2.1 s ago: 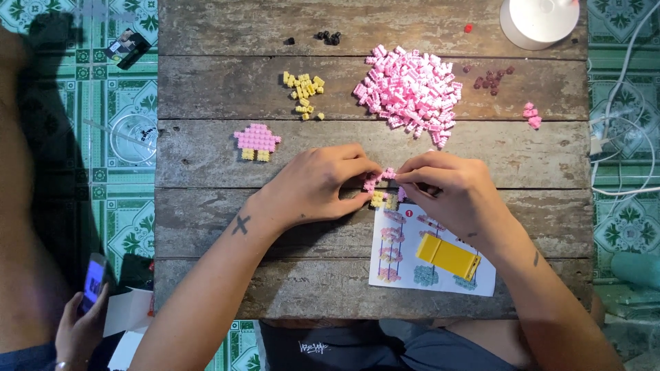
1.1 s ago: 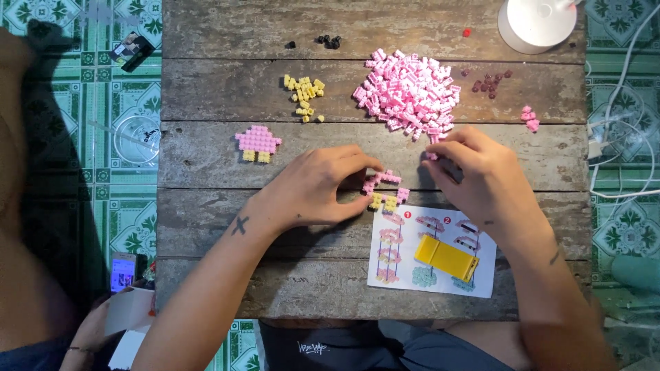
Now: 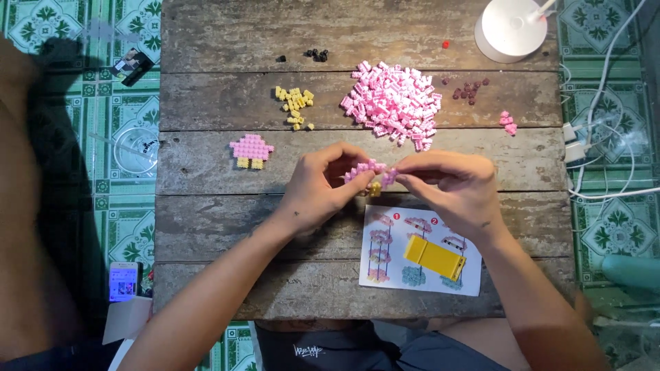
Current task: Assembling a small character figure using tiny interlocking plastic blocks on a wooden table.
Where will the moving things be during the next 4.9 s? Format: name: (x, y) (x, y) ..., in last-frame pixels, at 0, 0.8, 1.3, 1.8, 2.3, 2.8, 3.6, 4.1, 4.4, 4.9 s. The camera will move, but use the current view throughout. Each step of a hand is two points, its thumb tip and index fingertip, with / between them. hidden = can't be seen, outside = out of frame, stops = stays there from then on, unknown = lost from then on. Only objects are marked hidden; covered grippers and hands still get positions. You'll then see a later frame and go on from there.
left hand: (371, 174)/(370, 160) (374, 175)/(377, 159) (376, 178)/(379, 161) (378, 180)/(381, 162) (376, 184)/(383, 163) (375, 174)/(374, 155) (374, 173)/(378, 160) (373, 174)/(378, 158) (373, 179)/(379, 165) (373, 172)/(376, 136)
right hand: (400, 176)/(395, 169) (397, 179)/(390, 172) (395, 183)/(390, 172) (394, 184)/(392, 174) (391, 186)/(395, 174) (389, 185)/(385, 169) (386, 187)/(382, 170) (384, 187)/(379, 168) (382, 187)/(378, 172) (384, 180)/(379, 169)

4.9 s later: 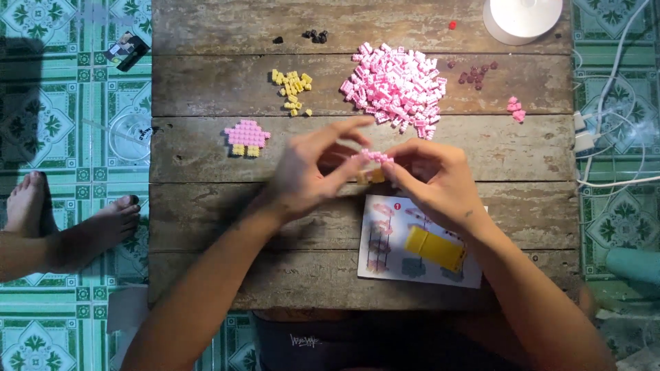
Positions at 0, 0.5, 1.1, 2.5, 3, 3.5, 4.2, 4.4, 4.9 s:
pink and yellow open block ring: (374, 165) (374, 152) (379, 149) (386, 144) (387, 148) (390, 148) (388, 159) (388, 160) (384, 147)
solid pink block plate with yellow feet: (246, 136) (246, 133) (322, 130) (387, 142) (388, 145) (391, 145) (388, 156) (388, 158) (384, 148)
left hand: (371, 160)/(375, 122) (262, 144)/(256, 109) (333, 141)/(329, 121) (380, 157)/(389, 122) (380, 156)/(382, 134) (388, 156)/(391, 135) (398, 163)/(394, 149) (394, 162)/(386, 155) (376, 150)/(384, 130)
right hand: (383, 168)/(378, 156) (388, 158)/(385, 130) (392, 152)/(393, 135) (392, 160)/(395, 132) (395, 159)/(393, 142) (399, 151)/(399, 137) (399, 154)/(396, 145) (395, 155)/(390, 149) (392, 159)/(395, 135)

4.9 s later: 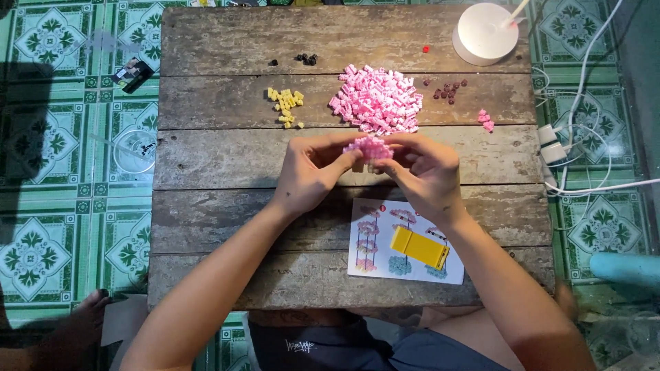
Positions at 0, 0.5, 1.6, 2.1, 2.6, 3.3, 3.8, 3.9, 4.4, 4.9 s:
pink and yellow open block ring: (368, 150) (366, 151) (375, 160) (321, 141) (261, 150) (250, 142) (241, 136) stops
solid pink block plate with yellow feet: (368, 150) (366, 152) (375, 162) (321, 143) (261, 152) (250, 144) (241, 138) stops
left hand: (361, 153)/(368, 135) (363, 147)/(364, 134) (375, 171)/(380, 151) (329, 161)/(329, 144) (267, 168)/(266, 154) (271, 154)/(278, 143) (370, 141)/(378, 138) (382, 135)/(383, 137) (392, 127)/(391, 131) (370, 167)/(368, 168)
right hand: (375, 161)/(378, 140) (374, 164)/(370, 155) (388, 155)/(387, 153) (422, 129)/(422, 129) (407, 152)/(409, 143) (418, 146)/(413, 137) (421, 138)/(417, 131) (421, 138)/(419, 129) (423, 138)/(420, 130) (392, 173)/(394, 166)

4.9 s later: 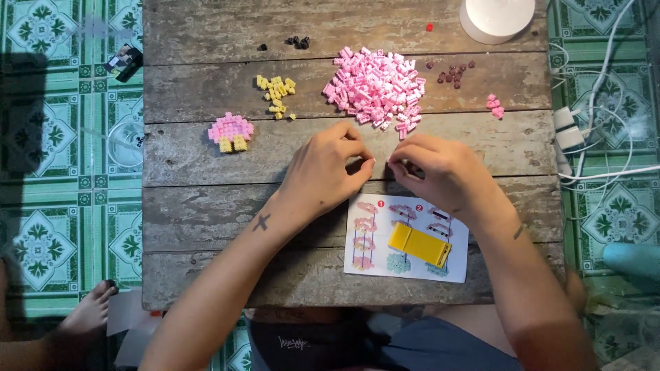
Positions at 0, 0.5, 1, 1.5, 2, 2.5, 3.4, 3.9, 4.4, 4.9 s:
tiny pink brick: hidden (372, 151) (381, 144) (382, 146) (383, 145) (383, 143) (385, 150) (382, 142) stops
tiny pink brick: (391, 163) (388, 158) (387, 148) (388, 147) (388, 147) (388, 144) (392, 145) (392, 143) (387, 143) (386, 145)
left hand: (368, 162)/(366, 163) (367, 151)/(373, 150) (377, 145)/(380, 139) (378, 148)/(381, 142) (378, 148)/(381, 140) (378, 145)/(380, 138) (384, 157)/(387, 140) (377, 143)/(383, 136) stops
right hand: (393, 167)/(395, 160) (392, 165)/(387, 152) (387, 157)/(386, 139) (388, 155)/(386, 139) (386, 154)/(387, 139) (389, 152)/(389, 134) (387, 149)/(388, 138) (393, 143)/(391, 136) (387, 144)/(387, 142) (386, 148)/(387, 148)

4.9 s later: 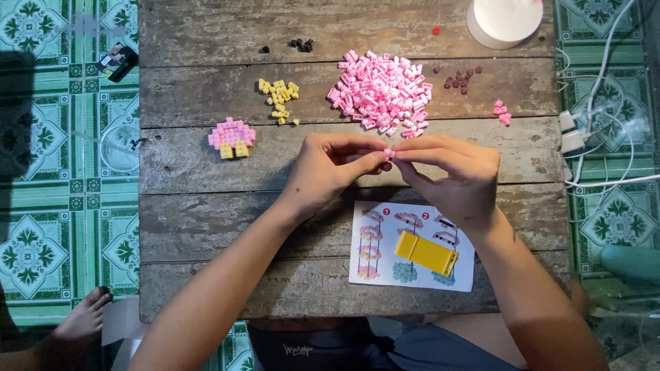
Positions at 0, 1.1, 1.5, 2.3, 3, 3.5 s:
tiny pink brick: (388, 153) (382, 154) (376, 160) hidden hidden (379, 159)
tiny pink brick: (393, 155) (408, 138) (403, 143) (401, 154) (389, 159) (385, 161)
left hand: (386, 155)/(388, 144) (374, 160)/(382, 150) (371, 166)/(378, 158) (371, 167)/(372, 164) (371, 167)/(372, 163) (377, 170)/(375, 163)
right hand: (393, 158)/(394, 157) (421, 136)/(414, 131) (414, 147)/(408, 141) (407, 155)/(400, 142) (398, 159)/(393, 154) (385, 173)/(389, 167)

